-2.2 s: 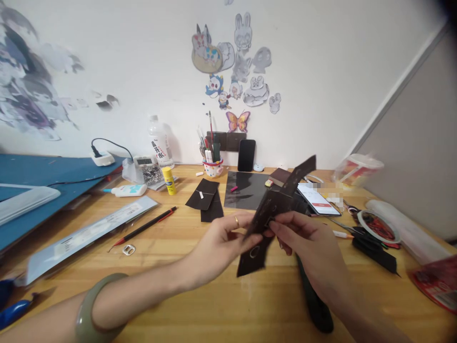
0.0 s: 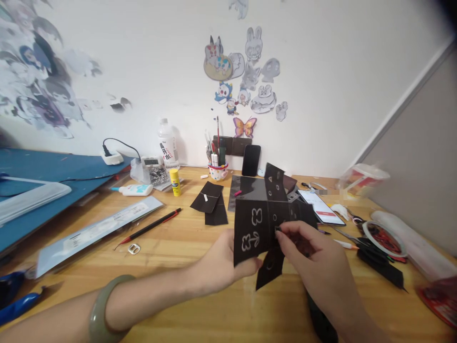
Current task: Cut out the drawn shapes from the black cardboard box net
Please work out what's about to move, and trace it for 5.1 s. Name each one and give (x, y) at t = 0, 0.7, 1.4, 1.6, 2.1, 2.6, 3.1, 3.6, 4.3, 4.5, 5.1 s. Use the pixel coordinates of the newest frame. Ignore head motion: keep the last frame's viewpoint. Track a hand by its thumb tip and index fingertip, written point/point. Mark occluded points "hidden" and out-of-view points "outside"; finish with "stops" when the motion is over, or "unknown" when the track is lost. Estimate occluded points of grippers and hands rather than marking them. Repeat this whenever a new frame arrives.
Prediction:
black cardboard box net with drawn shapes: (278, 221) (264, 220) (264, 221) (264, 221) (265, 219) (265, 218) (265, 216) (263, 215) (244, 222) (243, 258) (239, 229)
small black cardboard scrap: hidden hidden hidden hidden hidden hidden hidden (277, 224) (331, 274) stops
left hand: (271, 265)/(267, 253) (266, 241)/(266, 229) (265, 243)/(270, 238) (267, 243)/(274, 236) (268, 242)/(271, 232) (269, 244)/(274, 232) (268, 241)/(269, 230) (267, 240)/(268, 229) (234, 232)/(238, 231) (232, 261)/(233, 257) (232, 240)/(237, 230)
right hand: (279, 235)/(277, 237) (274, 242)/(268, 238) (274, 240)/(271, 243) (275, 242)/(271, 244) (278, 238)/(275, 242) (278, 236)/(277, 244) (279, 236)/(276, 243) (279, 225)/(277, 231) (341, 258)/(326, 243) (327, 261)/(294, 252) (330, 275)/(326, 259)

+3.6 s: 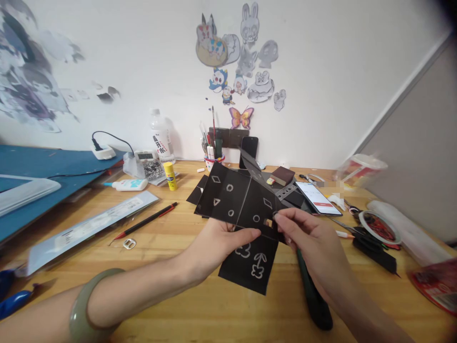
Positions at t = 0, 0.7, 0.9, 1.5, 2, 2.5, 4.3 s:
black cardboard box net with drawn shapes: (260, 207) (241, 215) (240, 250) (236, 221) (232, 218) (228, 211) (237, 246)
dark green utility knife: (309, 284) (309, 284) (309, 284) (325, 295) (285, 273) (305, 282) (263, 316)
small black cardboard scrap: (275, 215) (328, 264) stops
left hand: (264, 231)/(265, 221) (230, 224)/(235, 223) (229, 253)/(230, 249) (229, 232)/(234, 222) (226, 230)/(230, 220) (222, 221)/(225, 214) (221, 249)/(218, 256)
right hand: (277, 216)/(274, 223) (338, 247)/(323, 233) (324, 250)/(291, 243) (327, 263)/(323, 248) (277, 259)/(280, 240) (339, 254)/(305, 237) (340, 332)/(275, 278)

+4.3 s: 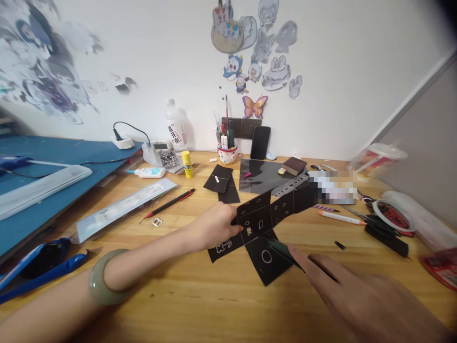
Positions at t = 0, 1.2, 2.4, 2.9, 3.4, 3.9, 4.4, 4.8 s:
black cardboard box net with drawn shapes: (256, 226) (256, 224) (255, 214) (252, 190) (252, 213) (252, 220) (245, 185) (245, 187)
dark green utility knife: (300, 262) hidden (317, 245) (328, 233) (305, 188) (306, 210) (311, 210) (306, 213)
left hand: (241, 227)/(239, 234) (241, 225)/(242, 231) (244, 223)/(253, 212) (250, 206)/(250, 204) (241, 199)/(241, 201) (240, 212)/(244, 210) (242, 194)/(244, 191) (244, 199)/(246, 193)

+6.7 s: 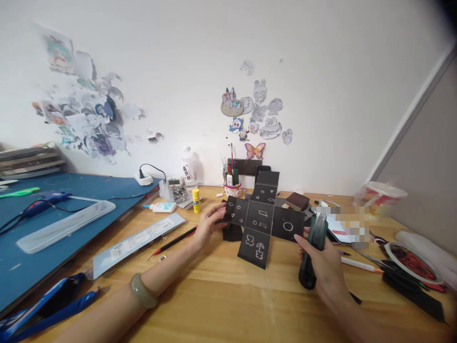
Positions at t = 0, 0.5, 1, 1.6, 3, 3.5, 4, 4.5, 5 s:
black cardboard box net with drawn shapes: (260, 217) (270, 219) (268, 221) (280, 212) (244, 210) (246, 212) (250, 216) (254, 220) (258, 220)
dark green utility knife: (313, 249) (317, 248) (317, 251) (331, 241) (302, 249) (296, 249) (323, 258) (324, 268) (305, 281)
left hand: (226, 211)/(226, 205) (191, 183)/(186, 181) unknown
right hand: (294, 233)/(303, 229) (297, 234)/(306, 230) (296, 235)/(306, 231) (315, 226)/(323, 222) (292, 242)/(292, 232) (293, 249)/(285, 242) (310, 243)/(303, 219) (293, 254)/(293, 247) (283, 260)/(276, 247)

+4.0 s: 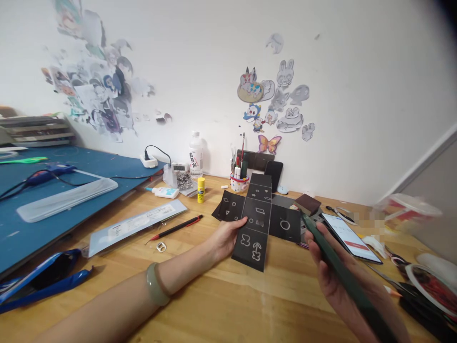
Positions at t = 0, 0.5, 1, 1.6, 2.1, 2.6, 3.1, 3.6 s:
black cardboard box net with drawn shapes: (257, 214) (261, 219) (266, 220) (266, 220) stops
dark green utility knife: (343, 276) (346, 289) (318, 299) (315, 300) (314, 300) (317, 303) stops
left hand: (248, 219)/(253, 218) (254, 223)/(257, 223) (260, 228)/(260, 226) (264, 232)/(264, 231) (264, 233)/(266, 233) (266, 234)/(267, 233) (263, 231)/(267, 237) (266, 233)/(266, 233)
right hand: (329, 257)/(320, 227) (306, 265)/(306, 257) (292, 269)/(285, 253) (293, 272)/(286, 256) (289, 274)/(286, 257) stops

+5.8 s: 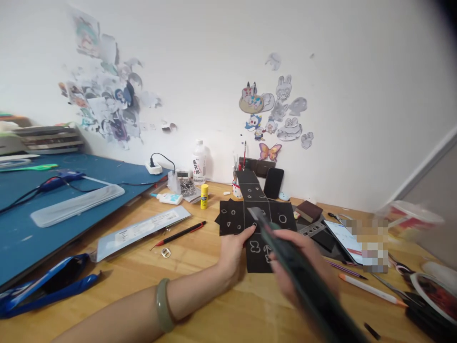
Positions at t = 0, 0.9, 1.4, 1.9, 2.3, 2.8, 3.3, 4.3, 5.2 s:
black cardboard box net with drawn shapes: (258, 215) (271, 225) (272, 227) (274, 228) (274, 229) (274, 229) (274, 229) (274, 229) (260, 216)
dark green utility knife: (296, 276) (367, 287) (372, 288) (372, 289) (369, 289) (369, 289) (369, 289) (372, 291) (393, 302)
left hand: (256, 225)/(253, 223) (268, 234)/(264, 235) (266, 235)/(264, 238) (268, 235)/(267, 240) (267, 234)/(265, 238) (269, 236)/(266, 239) (265, 239)/(265, 244) (268, 237)/(267, 246) (258, 226)/(256, 228)
right hand: (275, 254)/(274, 234) (308, 248)/(301, 243) (309, 249)/(303, 244) (308, 249)/(303, 245) (310, 250)/(304, 247) (307, 249)/(302, 246) (307, 250)/(302, 246) (308, 252)/(303, 247) (343, 252)/(342, 238)

